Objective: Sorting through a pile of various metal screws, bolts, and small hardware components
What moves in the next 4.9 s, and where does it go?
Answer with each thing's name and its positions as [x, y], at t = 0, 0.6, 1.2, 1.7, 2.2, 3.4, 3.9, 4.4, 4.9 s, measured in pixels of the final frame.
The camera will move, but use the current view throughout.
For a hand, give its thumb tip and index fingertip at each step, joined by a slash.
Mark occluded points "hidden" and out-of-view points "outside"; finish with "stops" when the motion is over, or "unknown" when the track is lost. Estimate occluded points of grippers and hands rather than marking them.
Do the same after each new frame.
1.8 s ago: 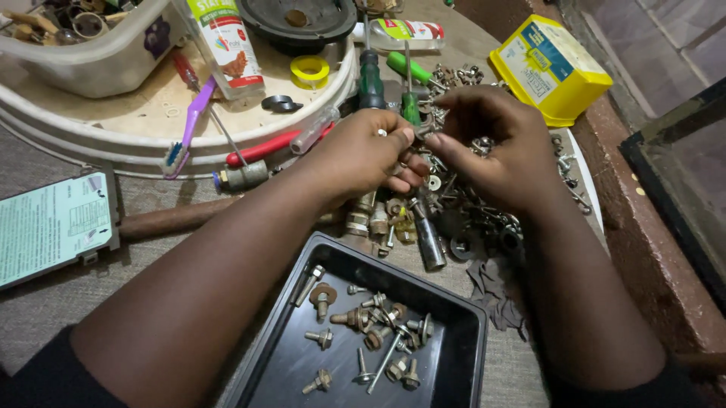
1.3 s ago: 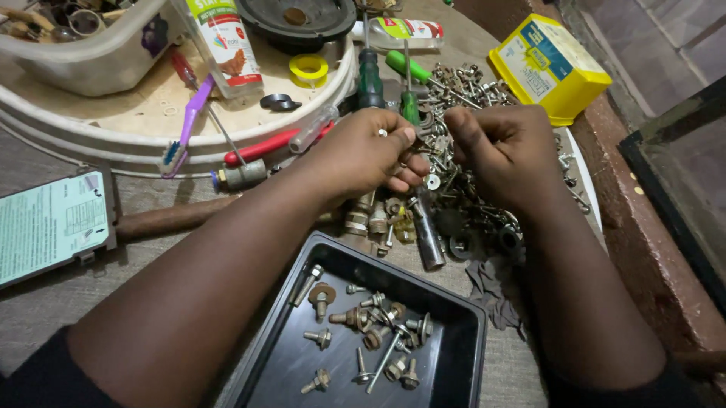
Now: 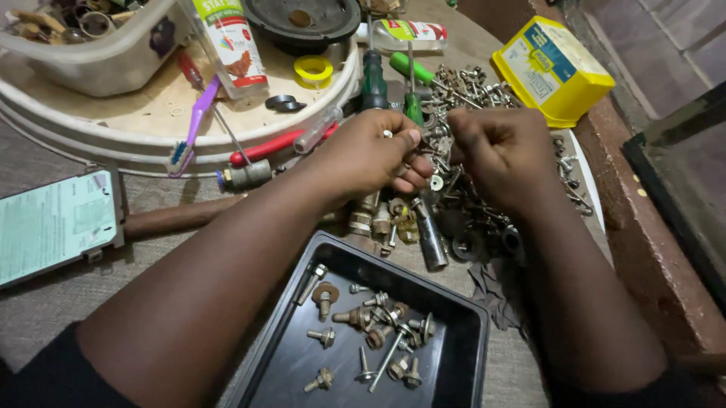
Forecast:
right hand: [454, 114]/[456, 152] [444, 115]/[457, 159] [447, 112]/[450, 142] [428, 137]/[436, 146] [437, 127]/[435, 131] [433, 149]/[434, 130] [426, 147]/[429, 133] [434, 127]/[427, 129] [432, 132]/[434, 145]

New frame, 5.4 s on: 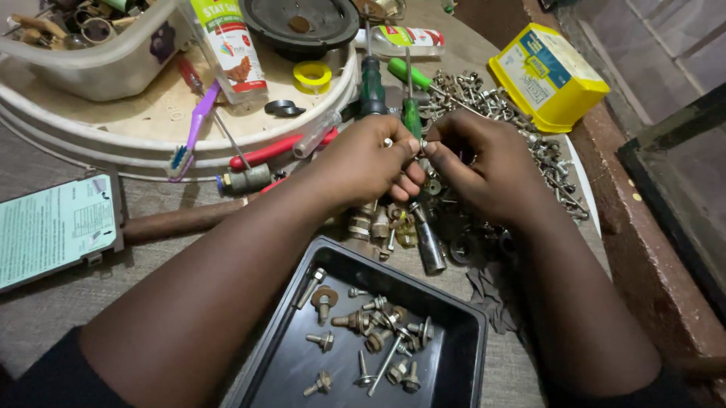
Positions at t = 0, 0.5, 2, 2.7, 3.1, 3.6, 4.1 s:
short steel bolt with washer: [424, 147] [425, 142] [418, 296] [405, 315] stops
left hand: [418, 143]/[420, 154] [416, 140]/[420, 153] [401, 123]/[424, 128] [401, 103]/[415, 104] [404, 105]/[421, 112] [408, 112]/[420, 118] [399, 112]/[398, 123]
right hand: [431, 145]/[429, 139] [435, 134]/[433, 130] [436, 301]/[415, 284] [420, 136]/[414, 130] [419, 142]/[421, 138] [400, 162]/[405, 149] [442, 132]/[427, 123]

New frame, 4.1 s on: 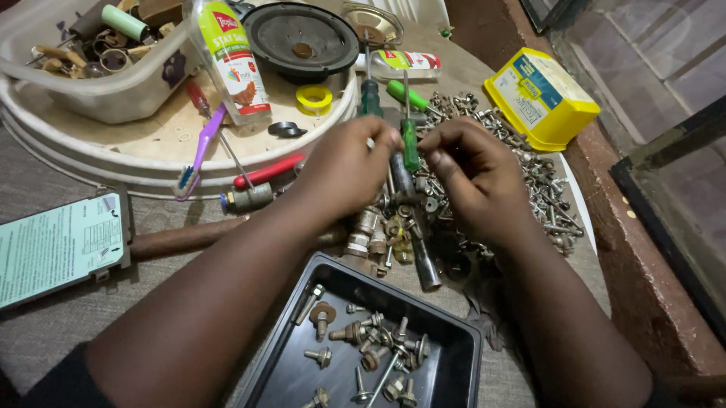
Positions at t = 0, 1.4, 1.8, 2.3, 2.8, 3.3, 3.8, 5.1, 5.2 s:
thin silver screw: [371, 144] hidden hidden [414, 161] [407, 165] [411, 165] [411, 165] [403, 165] [404, 163]
left hand: [395, 133]/[394, 143] [407, 151]/[398, 174] [399, 178]/[394, 180] [404, 162]/[393, 162] [399, 167]/[395, 164] [399, 170]/[398, 165] [400, 167]/[399, 166] [392, 147]/[378, 170] [392, 148]/[380, 171]
right hand: [436, 152]/[421, 144] [464, 146]/[459, 146] [403, 171]/[403, 170] [428, 152]/[417, 171] [424, 156]/[413, 165] [417, 174]/[420, 157] [421, 169]/[423, 136] [405, 181]/[410, 148] [406, 172]/[402, 159]

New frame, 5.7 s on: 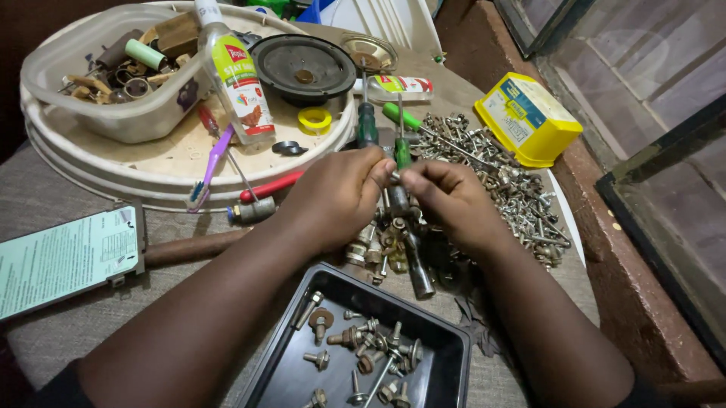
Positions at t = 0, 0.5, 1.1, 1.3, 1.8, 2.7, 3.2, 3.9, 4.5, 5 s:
thin silver screw: [396, 176] [396, 173] [399, 175] [396, 173] [374, 144] [403, 174] [407, 180] [410, 176] [408, 171] [409, 169]
left hand: [387, 161]/[378, 182] [382, 156]/[379, 190] [384, 156]/[380, 188] [385, 153]/[381, 187] [360, 139]/[375, 161] [399, 184]/[396, 184] [402, 191]/[398, 188] [409, 187]/[405, 193] [404, 181]/[402, 184] [407, 177]/[407, 181]
right hand: [397, 175]/[389, 185] [389, 192]/[410, 146] [396, 193]/[405, 164] [407, 171]/[397, 175] [404, 178]/[410, 160] [428, 179]/[413, 148] [421, 167]/[413, 147] [420, 161]/[402, 159] [417, 161]/[397, 151] [413, 166]/[397, 153]

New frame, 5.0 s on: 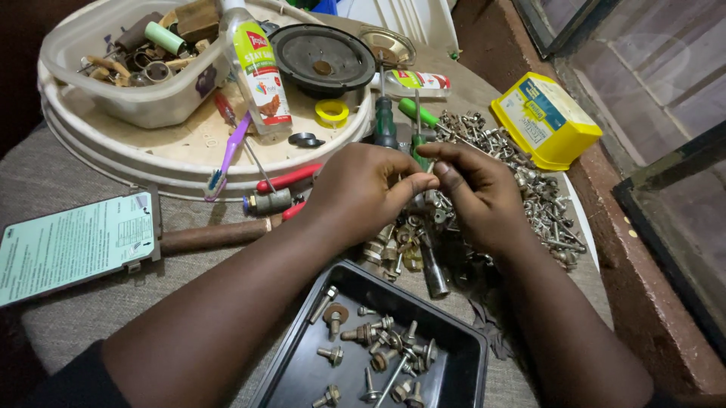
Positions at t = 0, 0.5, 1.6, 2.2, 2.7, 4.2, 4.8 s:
left hand: [430, 175]/[428, 180] [429, 173]/[432, 177] [413, 177]/[421, 168] [416, 177]/[424, 173] [416, 183]/[420, 179] [411, 168]/[416, 166] [409, 176]/[410, 177]
right hand: [436, 164]/[420, 150] [435, 165]/[418, 150] [430, 170]/[427, 154] [437, 167]/[435, 152] [426, 177]/[423, 168] [456, 193]/[428, 185] [446, 184]/[445, 154]

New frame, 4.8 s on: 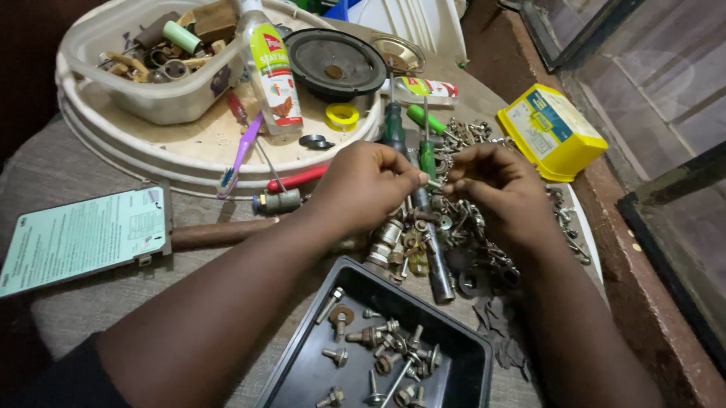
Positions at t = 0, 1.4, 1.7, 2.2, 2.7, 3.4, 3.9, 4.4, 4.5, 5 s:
thin silver screw: [434, 184] [433, 177] [435, 177] [430, 179] [438, 172] [438, 174] [445, 173] [439, 170] [436, 173] [424, 177]
left hand: [417, 181]/[419, 182] [422, 170]/[410, 185] [426, 169]/[412, 185] [417, 170]/[416, 175] [419, 168]/[424, 175] [421, 173]/[426, 176] [399, 152]/[410, 140] [405, 176]/[426, 150] [404, 176]/[424, 146] [414, 172]/[441, 145]
right hand: [453, 190]/[453, 161] [460, 177]/[455, 160] [443, 179]/[448, 168] [436, 186]/[435, 170] [436, 181]/[436, 163] [430, 185]/[433, 166] [445, 170]/[452, 165] [436, 176]/[443, 163] [434, 180]/[438, 168] [423, 185]/[429, 170]

